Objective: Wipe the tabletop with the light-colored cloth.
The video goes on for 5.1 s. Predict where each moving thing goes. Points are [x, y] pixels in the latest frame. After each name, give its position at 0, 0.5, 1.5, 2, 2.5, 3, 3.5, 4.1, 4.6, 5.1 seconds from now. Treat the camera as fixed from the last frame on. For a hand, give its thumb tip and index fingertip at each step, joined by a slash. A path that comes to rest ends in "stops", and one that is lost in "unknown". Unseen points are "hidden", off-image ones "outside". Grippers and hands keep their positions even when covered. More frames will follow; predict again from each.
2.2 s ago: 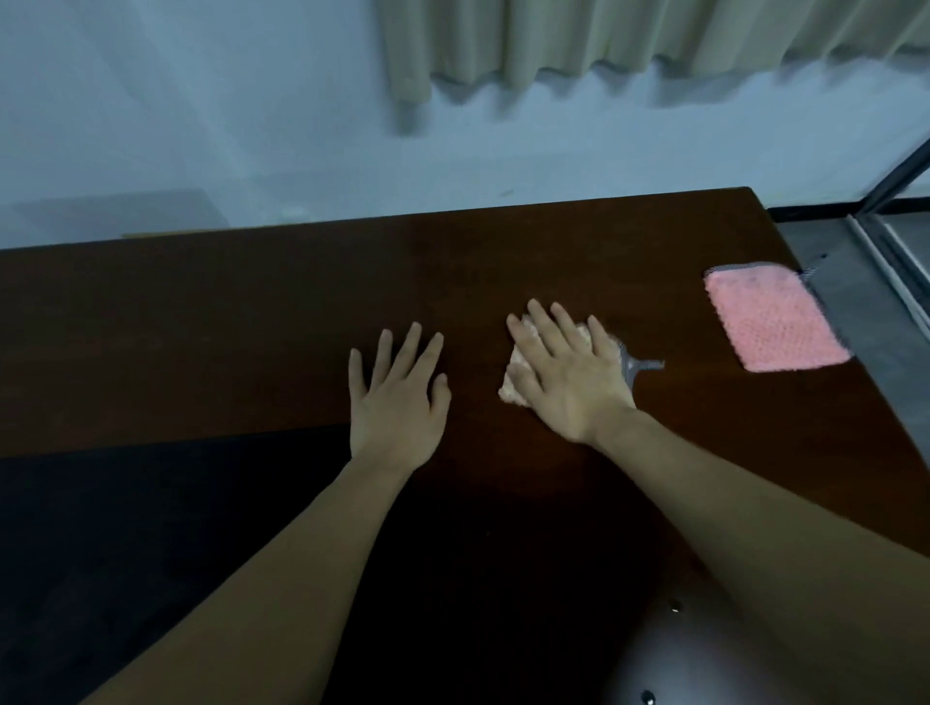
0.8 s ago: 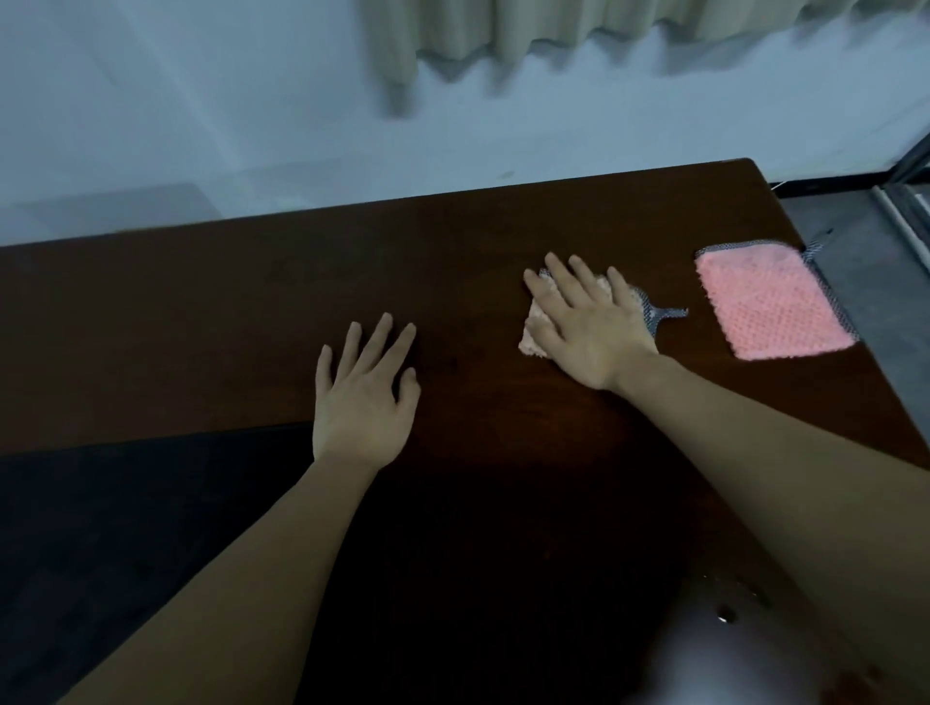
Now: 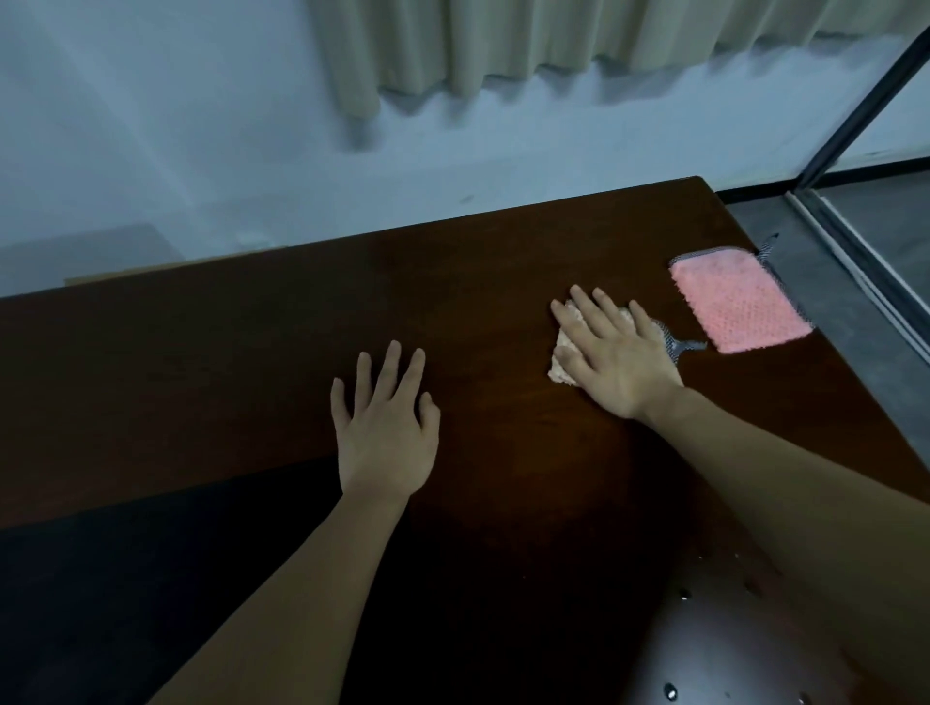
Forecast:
light peach cloth with checkered trim: [610, 347] [631, 397] [662, 381] [668, 383] [668, 383] [673, 386] [661, 326] [673, 373] [668, 321] [688, 371]
bright pink cloth with gray trim: [738, 299] [738, 299] [738, 299] [721, 271] [693, 220] stops
left hand: [426, 390]/[416, 343] [424, 391]/[413, 342] [542, 338]/[524, 298] stops
right hand: [559, 345]/[557, 300] [586, 401]/[565, 351] [636, 376]/[611, 328] [683, 292]/[681, 255] [651, 236]/[654, 208] [637, 399]/[613, 358] [626, 328]/[611, 282] [640, 392]/[625, 342] [632, 327]/[615, 281] [657, 392]/[625, 337]

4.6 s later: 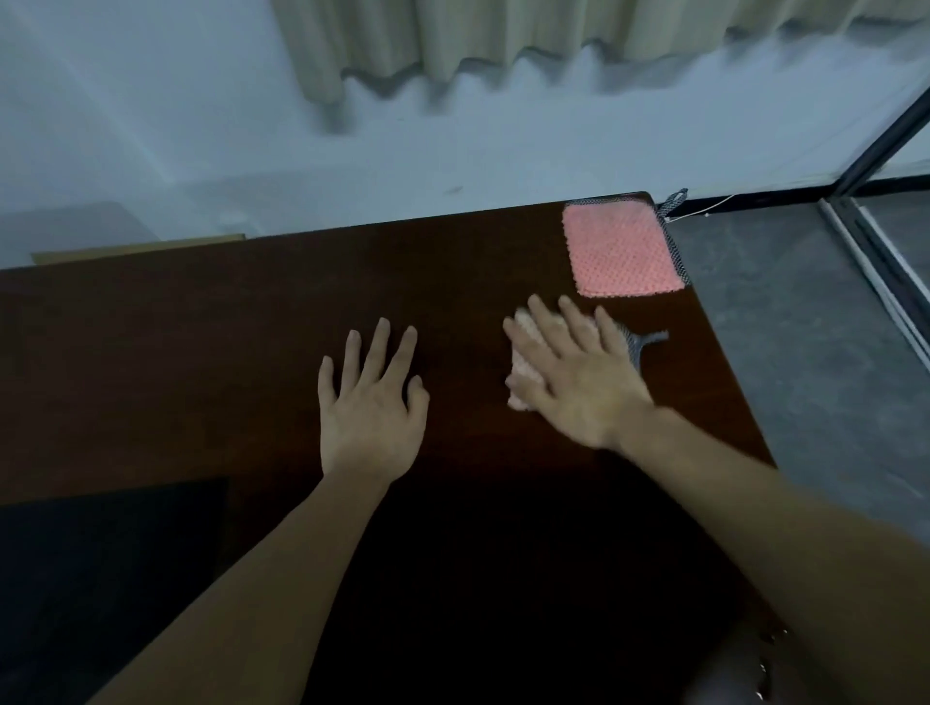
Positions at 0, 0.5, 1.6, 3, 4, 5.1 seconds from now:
light peach cloth with checkered trim: [571, 363] [577, 426] [675, 439] [666, 523] [728, 568] [706, 674]
left hand: [416, 374]/[405, 323] [415, 373]/[407, 324] [414, 375]/[407, 328] [416, 382]/[411, 327] [413, 461]/[420, 405] [413, 464]/[420, 407]
right hand: [512, 372]/[511, 313] [520, 452]/[504, 382] [616, 452]/[613, 379] [591, 525]/[609, 444] [658, 589]/[655, 494] [614, 679]/[639, 596]

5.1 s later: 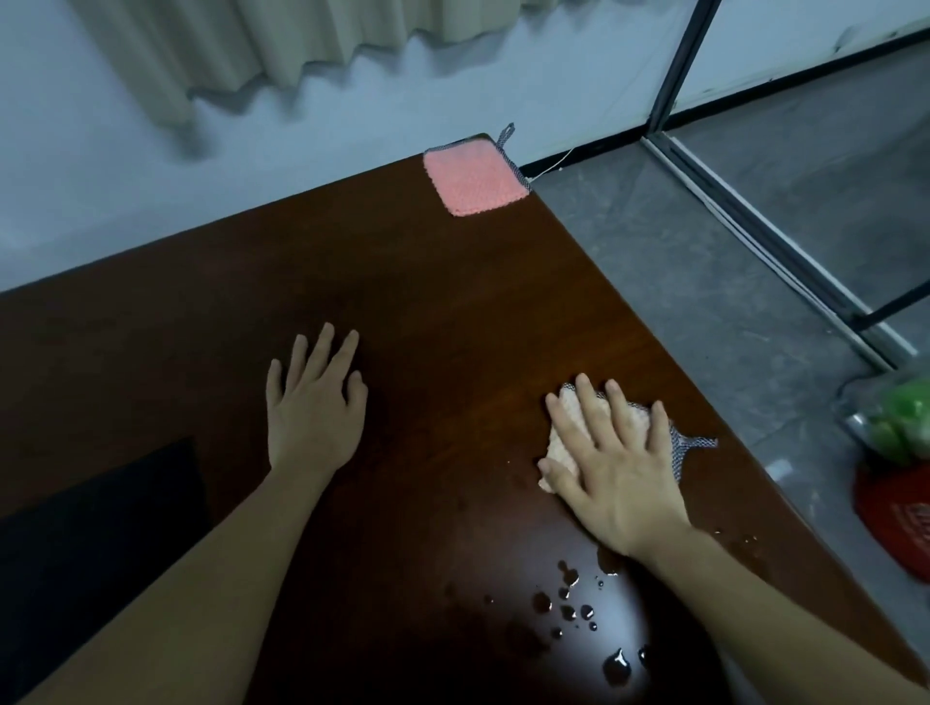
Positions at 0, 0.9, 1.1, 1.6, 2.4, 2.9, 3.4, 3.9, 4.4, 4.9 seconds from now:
light peach cloth with checkered trim: [612, 446] [563, 378] [561, 370] [565, 357] [559, 376] [529, 415] [546, 372] [520, 457] [437, 560] [474, 456]
left hand: [354, 370]/[348, 329] [355, 369]/[349, 327] [354, 370]/[350, 325] [358, 369]/[349, 324] [356, 369]/[350, 325] [354, 371]/[351, 327] [323, 402]/[333, 362] [310, 444]/[319, 399] stops
right hand: [545, 459]/[552, 411] [506, 380]/[523, 325] [504, 373]/[521, 321] [512, 366]/[517, 314] [504, 383]/[513, 326] [471, 429]/[472, 363] [485, 381]/[492, 330] [457, 471]/[459, 405] [384, 590]/[368, 513] [409, 474]/[406, 410]

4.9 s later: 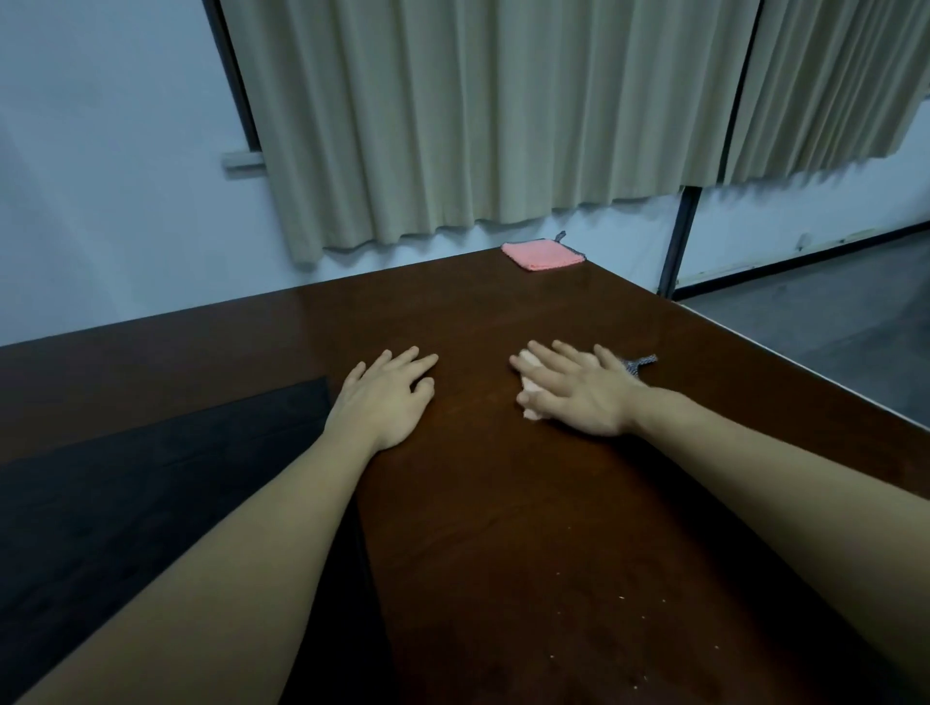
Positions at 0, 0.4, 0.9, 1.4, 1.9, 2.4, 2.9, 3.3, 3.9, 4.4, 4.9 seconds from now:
light peach cloth with checkered trim: [575, 384] [575, 393] [495, 445] [430, 466] [492, 390] [404, 488] [390, 419] [380, 445] [260, 529] [348, 409] [269, 469]
left hand: [429, 373]/[434, 351] [428, 373]/[433, 350] [333, 402]/[340, 378] [260, 442]/[270, 408] [257, 441]/[270, 406] [256, 441]/[268, 405] [256, 443]/[266, 404] [176, 462]/[189, 421] [122, 479]/[139, 439] stops
right hand: [518, 393]/[510, 355] [522, 401]/[514, 362] [444, 466]/[428, 414] [363, 494]/[359, 433] [434, 402]/[438, 364] [350, 518]/[336, 456] [326, 439]/[331, 390] [318, 468]/[316, 413] [187, 579]/[191, 498] [286, 426]/[298, 383] [197, 497]/[208, 433]

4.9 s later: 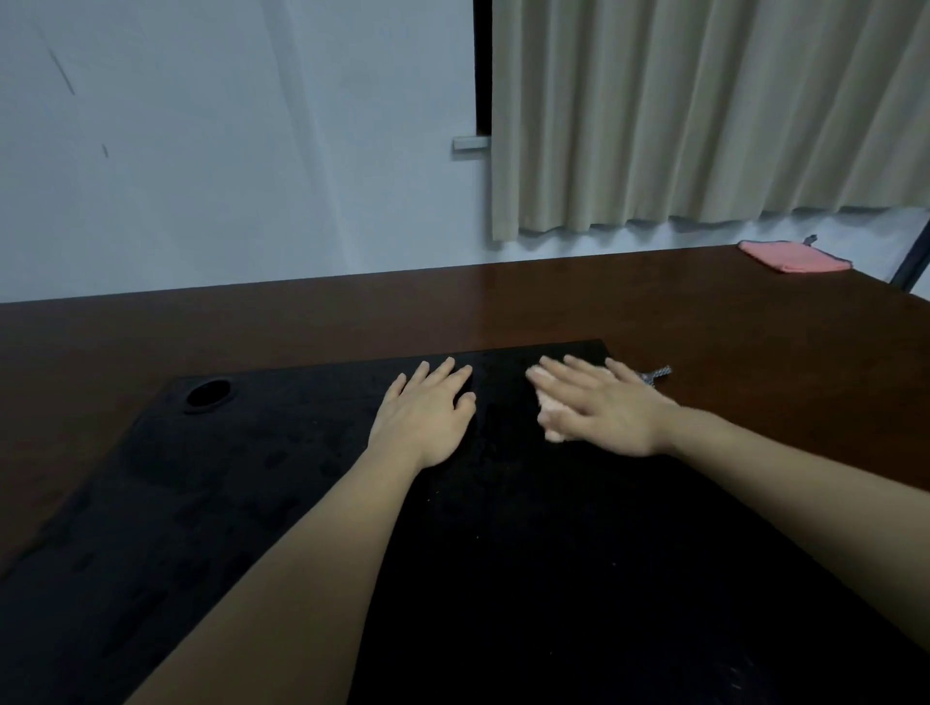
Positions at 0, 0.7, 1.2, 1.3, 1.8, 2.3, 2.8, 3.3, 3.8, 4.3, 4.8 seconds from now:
light peach cloth with checkered trim: [590, 406] [573, 435] [538, 428] [528, 456] [503, 404] [508, 382] [446, 471] [437, 438] [452, 388] [421, 431] [369, 427]
left hand: [468, 389]/[466, 360] [467, 391]/[466, 362] [451, 381]/[450, 355] [421, 386]/[422, 360] [345, 407]/[352, 380] [345, 405]/[352, 376] [342, 406]/[351, 376] [343, 407]/[352, 377] [344, 406]/[351, 376] [266, 415]/[273, 388] [255, 427]/[262, 395]
right hand: [541, 414]/[529, 367] [531, 444]/[522, 390] [492, 435]/[486, 385] [484, 466]/[472, 410] [452, 410]/[451, 368] [464, 387]/[465, 349] [404, 484]/[395, 424] [390, 446]/[387, 396] [400, 392]/[410, 354] [371, 443]/[368, 395] [341, 411]/[345, 378]

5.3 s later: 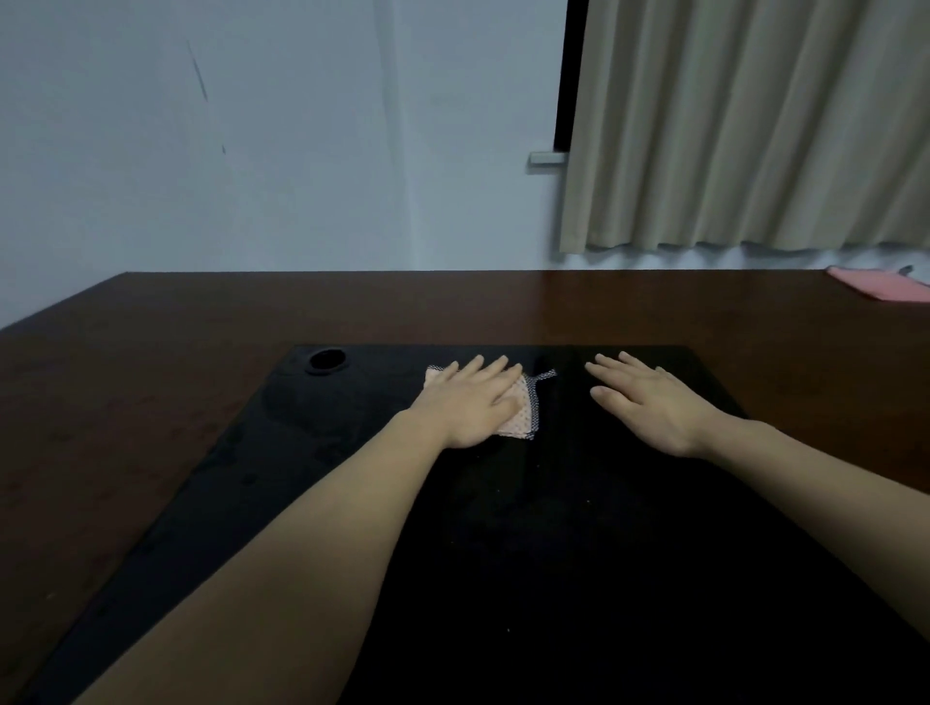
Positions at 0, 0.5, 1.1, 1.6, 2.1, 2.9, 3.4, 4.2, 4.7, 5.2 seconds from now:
light peach cloth with checkered trim: [481, 403] [398, 420] [398, 398] [434, 426] [455, 451] [383, 414] [372, 440] [312, 450] [316, 432] [255, 402]
left hand: [517, 395]/[517, 362] [439, 411]/[413, 377] [439, 377]/[437, 351] [465, 415]/[481, 382] [503, 443]/[512, 403] [419, 403]/[429, 371] [408, 431]/[422, 395] [355, 443]/[370, 402] [361, 423]/[376, 385] [295, 392]/[304, 361]
right hand: [594, 387]/[585, 362] [531, 381]/[527, 358] [529, 382]/[522, 361] [532, 382]/[520, 363] [537, 385]/[520, 363] [537, 383]/[521, 363] [536, 385]/[520, 364] [458, 384]/[458, 360] [409, 406]/[412, 371] [412, 406]/[414, 370]

